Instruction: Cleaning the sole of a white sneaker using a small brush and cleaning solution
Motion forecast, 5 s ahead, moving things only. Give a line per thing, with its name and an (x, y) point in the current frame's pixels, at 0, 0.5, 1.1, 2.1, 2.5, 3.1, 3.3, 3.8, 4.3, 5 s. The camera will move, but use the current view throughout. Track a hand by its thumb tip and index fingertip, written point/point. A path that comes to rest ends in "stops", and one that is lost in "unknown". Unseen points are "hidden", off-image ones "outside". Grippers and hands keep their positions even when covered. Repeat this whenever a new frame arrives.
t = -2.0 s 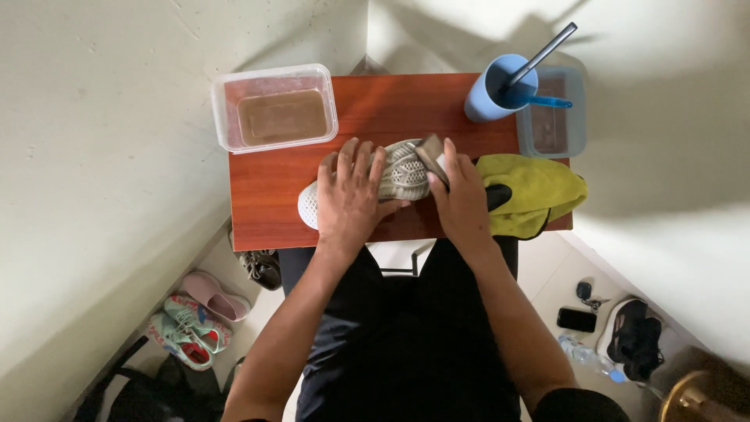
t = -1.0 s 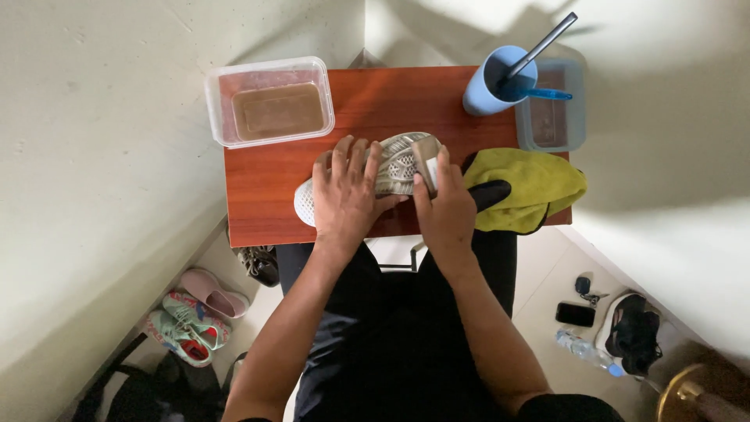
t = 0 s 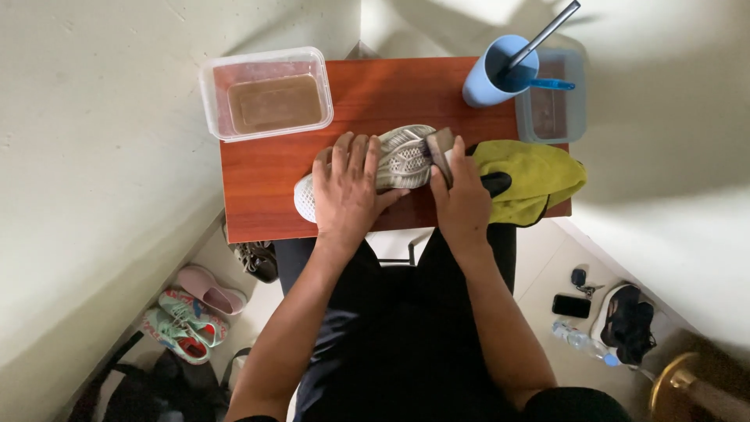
small wooden shoe brush: (444, 157) (422, 167) (419, 166) (421, 165) (448, 159) (451, 169) (420, 190) (423, 184) (428, 181) (411, 191)
right hand: (438, 166)/(458, 135) (413, 181)/(432, 147) (408, 181)/(427, 148) (410, 179)/(433, 148) (439, 168)/(463, 138) (444, 179)/(463, 148) (411, 204)/(428, 172) (416, 198)/(433, 167) (417, 196)/(438, 163) (401, 206)/(419, 171)

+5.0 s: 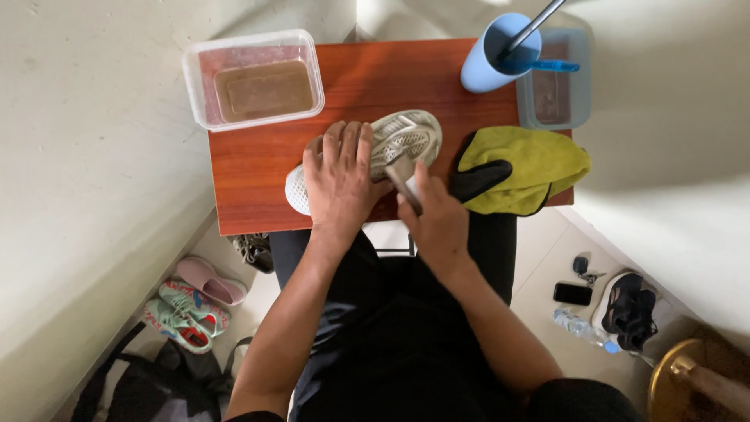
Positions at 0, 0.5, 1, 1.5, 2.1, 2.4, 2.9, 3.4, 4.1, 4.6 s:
white sneaker: (363, 161) (364, 160) (362, 160) (364, 159) (363, 163) (362, 162) (363, 162) (364, 161) (365, 151) (353, 139)
small wooden shoe brush: (407, 183) (421, 172) (451, 159) (396, 194) (454, 179) (455, 178) (447, 165) (429, 161) (429, 134) (269, 62)
left hand: (388, 188)/(364, 127) (396, 186)/(366, 128) (397, 187)/(365, 128) (374, 172)/(364, 127) (408, 182)/(366, 129) (399, 159)/(365, 131) (405, 179)/(366, 129) (400, 186)/(367, 128) (377, 184)/(345, 130) (340, 169)/(303, 135)
right hand: (397, 198)/(415, 162) (411, 189)/(430, 153) (446, 170)/(464, 138) (387, 207)/(396, 169) (459, 178)/(460, 155) (462, 175)/(464, 152) (445, 176)/(450, 143) (404, 185)/(425, 148) (423, 150)/(432, 114) (280, 78)/(268, 49)

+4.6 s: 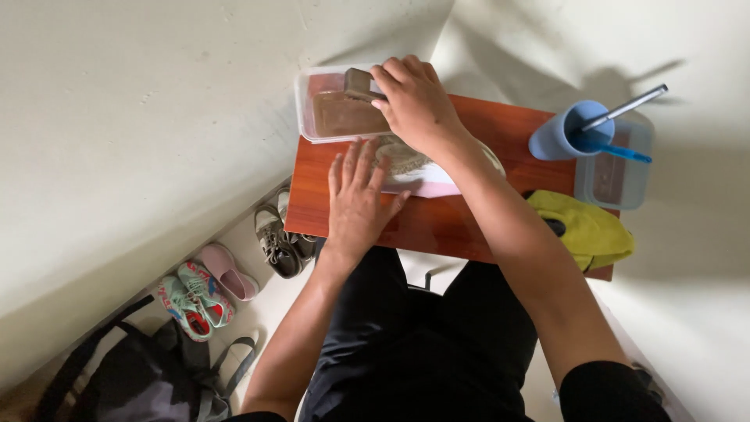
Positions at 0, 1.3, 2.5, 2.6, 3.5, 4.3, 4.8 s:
white sneaker: (428, 166) (415, 174) (434, 193) (434, 194) (431, 194) (432, 186) (429, 188)
small wooden shoe brush: (371, 87) (397, 74) (502, 157) (495, 162) (482, 174) (491, 168) (503, 158)
left hand: (408, 190)/(386, 154) (406, 205)/(388, 174) (436, 214)/(451, 176) (441, 213)/(451, 179) (437, 210)/(449, 175) stops
right hand: (377, 101)/(375, 76) (403, 72)/(390, 65) (496, 165)/(514, 135) (487, 170)/(508, 139) (475, 185)/(491, 150) (480, 183)/(499, 145) (498, 165)/(516, 140)

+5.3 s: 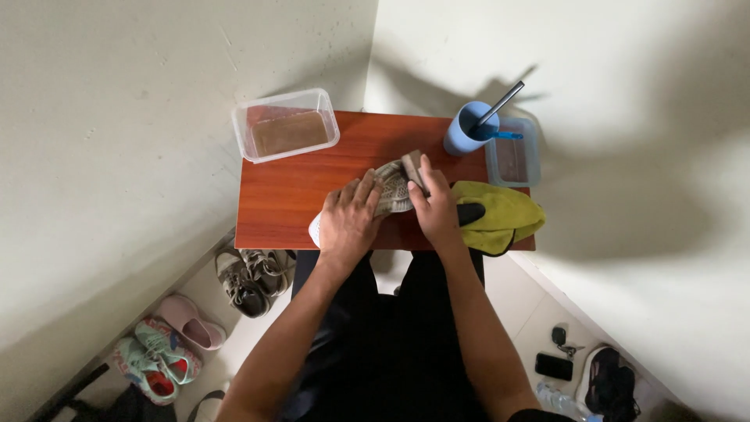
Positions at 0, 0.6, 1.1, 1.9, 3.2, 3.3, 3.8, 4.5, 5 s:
small wooden shoe brush: (416, 173) (429, 167) (428, 168) (416, 178) (411, 166) (401, 170) (411, 168) (414, 171) (407, 184)
right hand: (412, 181)/(424, 154) (422, 176)/(438, 151) (424, 175)/(439, 151) (411, 186)/(425, 160) (407, 174)/(420, 147) (396, 182)/(406, 150) (405, 177)/(418, 147) (409, 181)/(421, 152) (401, 197)/(408, 163)

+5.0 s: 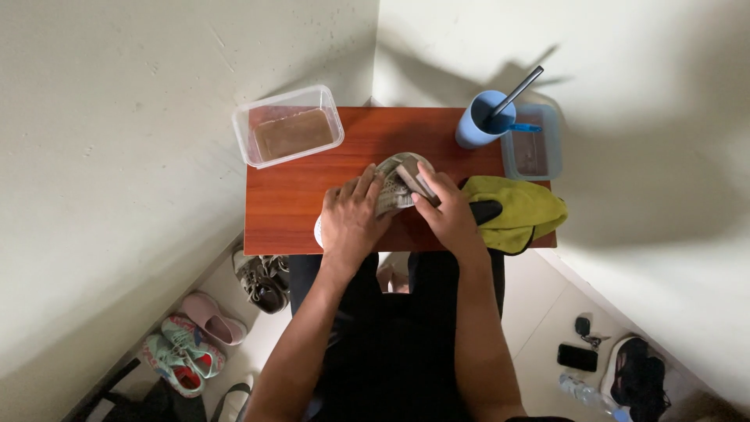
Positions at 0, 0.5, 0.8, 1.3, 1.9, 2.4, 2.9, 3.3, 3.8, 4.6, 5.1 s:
small wooden shoe brush: (417, 182) (433, 185) (431, 183) (437, 170) (429, 161) (415, 159) (407, 171) (410, 172) (420, 179) (413, 160) (433, 158)
right hand: (411, 196)/(417, 159) (427, 196)/(434, 161) (426, 196)/(433, 158) (432, 182)/(446, 153) (423, 173)/(438, 144) (410, 173)/(422, 141) (400, 184)/(408, 146) (401, 186)/(411, 148) (415, 192)/(423, 157) (409, 174)/(419, 142) (427, 171)/(440, 141)

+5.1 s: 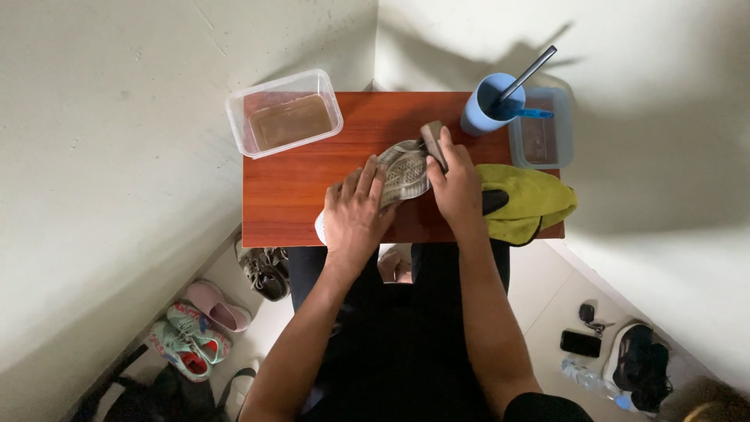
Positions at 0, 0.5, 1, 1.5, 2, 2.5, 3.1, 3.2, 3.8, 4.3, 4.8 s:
small wooden shoe brush: (436, 147) (439, 153) (426, 170) (430, 171) (443, 165) (445, 169) (442, 168) (430, 173) (424, 172) (437, 160) (442, 160)
right hand: (430, 160)/(444, 128) (433, 165)/(448, 133) (423, 184)/(433, 148) (427, 185)/(438, 148) (436, 178)/(452, 145) (439, 181)/(454, 149) (436, 179)/(452, 147) (426, 187)/(439, 151) (419, 185)/(430, 149) (432, 174)/(444, 142) (436, 171)/(453, 140)

